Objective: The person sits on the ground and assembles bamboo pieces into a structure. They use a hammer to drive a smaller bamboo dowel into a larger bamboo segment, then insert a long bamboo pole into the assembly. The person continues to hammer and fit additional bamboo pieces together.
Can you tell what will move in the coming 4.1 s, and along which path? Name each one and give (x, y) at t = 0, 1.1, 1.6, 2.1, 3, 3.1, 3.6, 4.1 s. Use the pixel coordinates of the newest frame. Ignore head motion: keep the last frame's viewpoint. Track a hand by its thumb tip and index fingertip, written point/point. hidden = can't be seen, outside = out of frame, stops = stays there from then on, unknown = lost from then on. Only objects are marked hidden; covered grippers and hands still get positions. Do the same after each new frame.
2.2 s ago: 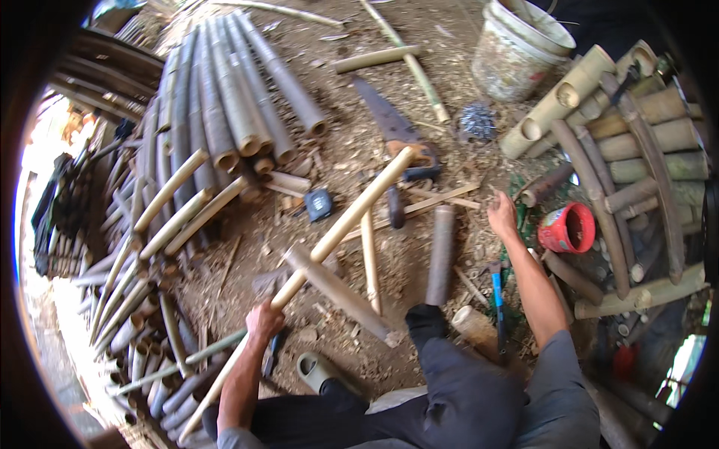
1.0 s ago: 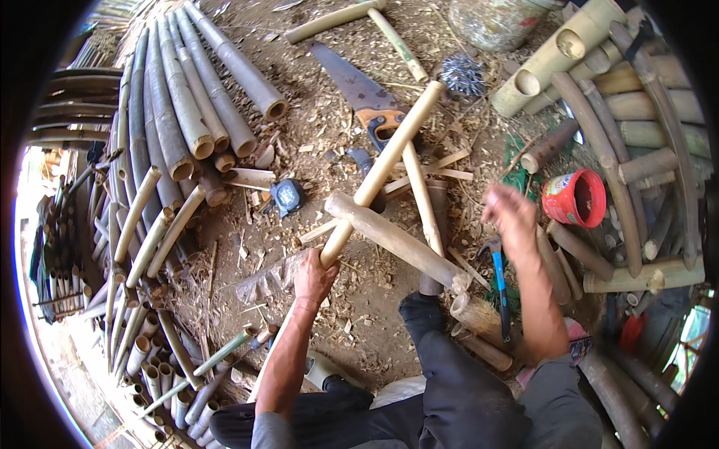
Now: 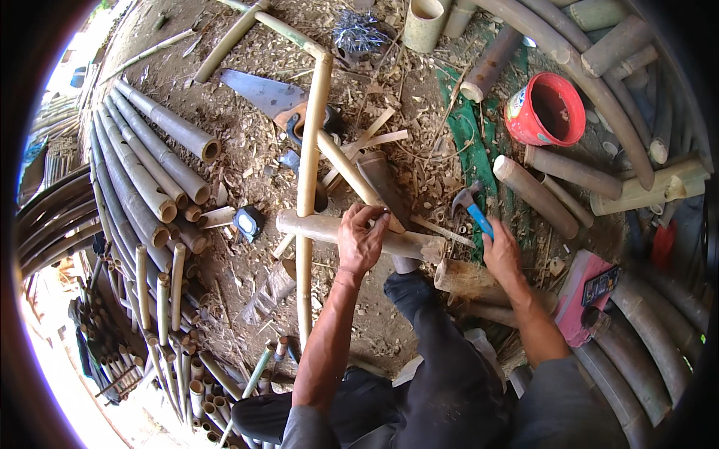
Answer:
bamboo frame with long pole, crosspiece and brace: (308, 191) (302, 196) (301, 195) (301, 198) stops
blue-handled claw hammer: (481, 221) (449, 200) (449, 217) (435, 220) (456, 208) (464, 199) (437, 217) (483, 157)
left hand: (387, 215)/(383, 211) (392, 227)/(388, 220) (393, 223)/(385, 218) (394, 223)/(385, 224) (373, 246)/(382, 196) (374, 246)/(384, 198) stops
right hand: (483, 234)/(491, 217) (458, 227)/(452, 190) (462, 241)/(454, 208) (453, 232)/(440, 197) (466, 233)/(460, 201) (462, 230)/(458, 196) (456, 229)/(443, 197) (469, 197)/(467, 160)

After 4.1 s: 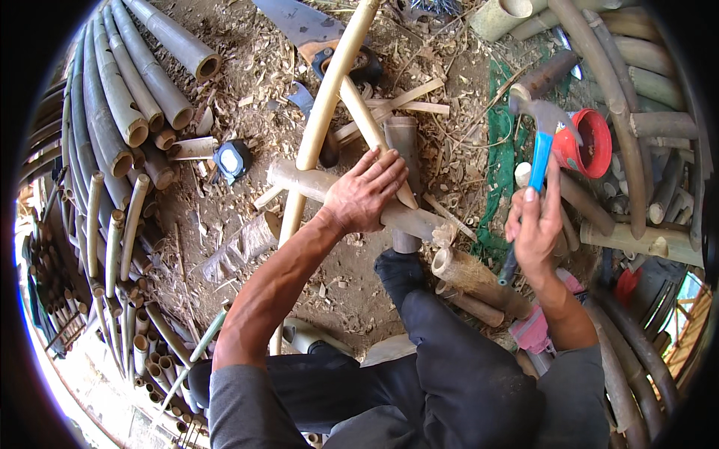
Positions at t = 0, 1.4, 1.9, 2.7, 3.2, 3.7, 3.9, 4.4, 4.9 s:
bamboo frame with long pole, crosspiece and brace: (310, 149) (310, 149) (306, 150) (340, 149) (336, 132) (340, 141) (331, 149) (336, 199) (338, 227)
blue-handled claw hammer: (539, 166) (457, 224) (491, 200) (482, 180) stops
left hand: (384, 213)/(406, 169) (379, 217)/(406, 171) (376, 220)/(401, 167) (315, 188)/(292, 190) (359, 178)/(345, 148) (372, 200)/(369, 192) (371, 214)/(373, 208) (266, 254)/(272, 253) (287, 303)/(290, 297)
right hand: (513, 199)/(519, 161) (470, 244)/(468, 205) (490, 220)/(498, 187) outside/(457, 0) (463, 61)/(471, 84) (446, 237)/(460, 208) (436, 267)/(448, 222) (398, 221)/(432, 185) (417, 210)/(423, 166)

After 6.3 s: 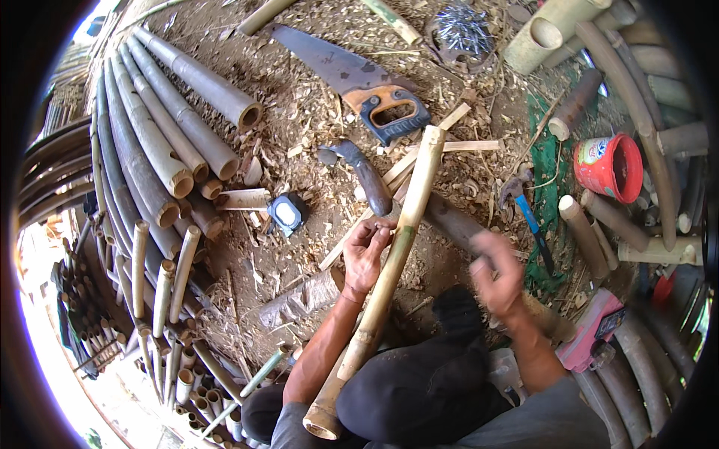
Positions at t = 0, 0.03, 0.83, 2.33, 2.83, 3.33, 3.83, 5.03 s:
bamboo frame with long pole, crosspiece and brace: (388, 275) (388, 276) (394, 287) (409, 291) stops
blue-handled claw hammer: (529, 218) (529, 218) (471, 265) (462, 258) (456, 252) (473, 269) (459, 254) (468, 261)
small metal nail: (384, 226) (385, 225) (405, 232) hidden hidden hidden hidden hidden
left hand: (385, 229)/(391, 224) (385, 228)/(391, 223) (402, 236)/(405, 230) (425, 253)/(416, 244) stops
right hand: (485, 264)/(488, 239) (503, 246)/(511, 223) (490, 295)/(487, 259) (487, 286)/(472, 259) (484, 279)/(469, 251) (483, 287)/(470, 262) (481, 279)/(467, 252) (482, 283)/(468, 253)

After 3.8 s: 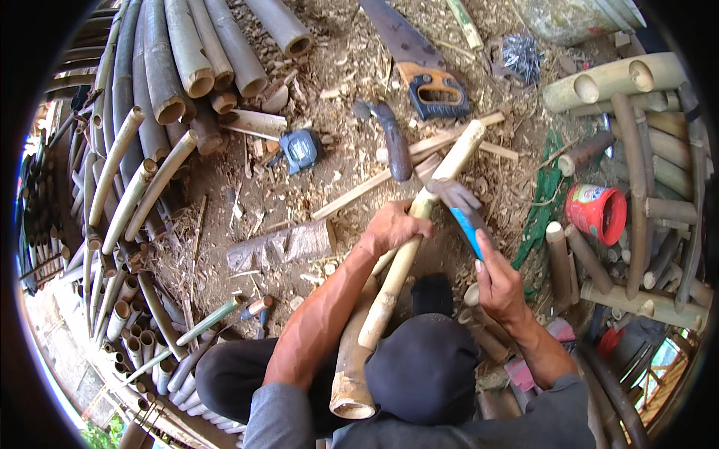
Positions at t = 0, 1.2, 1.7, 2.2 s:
blue-handled claw hammer: (469, 233) (476, 242) (491, 228) (520, 221)
left hand: (431, 231)/(420, 222) (430, 233)/(418, 224) (434, 231)/(422, 217) (389, 240)/(363, 232)
right hand: (481, 264)/(479, 232) (481, 267)/(480, 233) (499, 259)/(503, 227) (529, 227)/(539, 206)

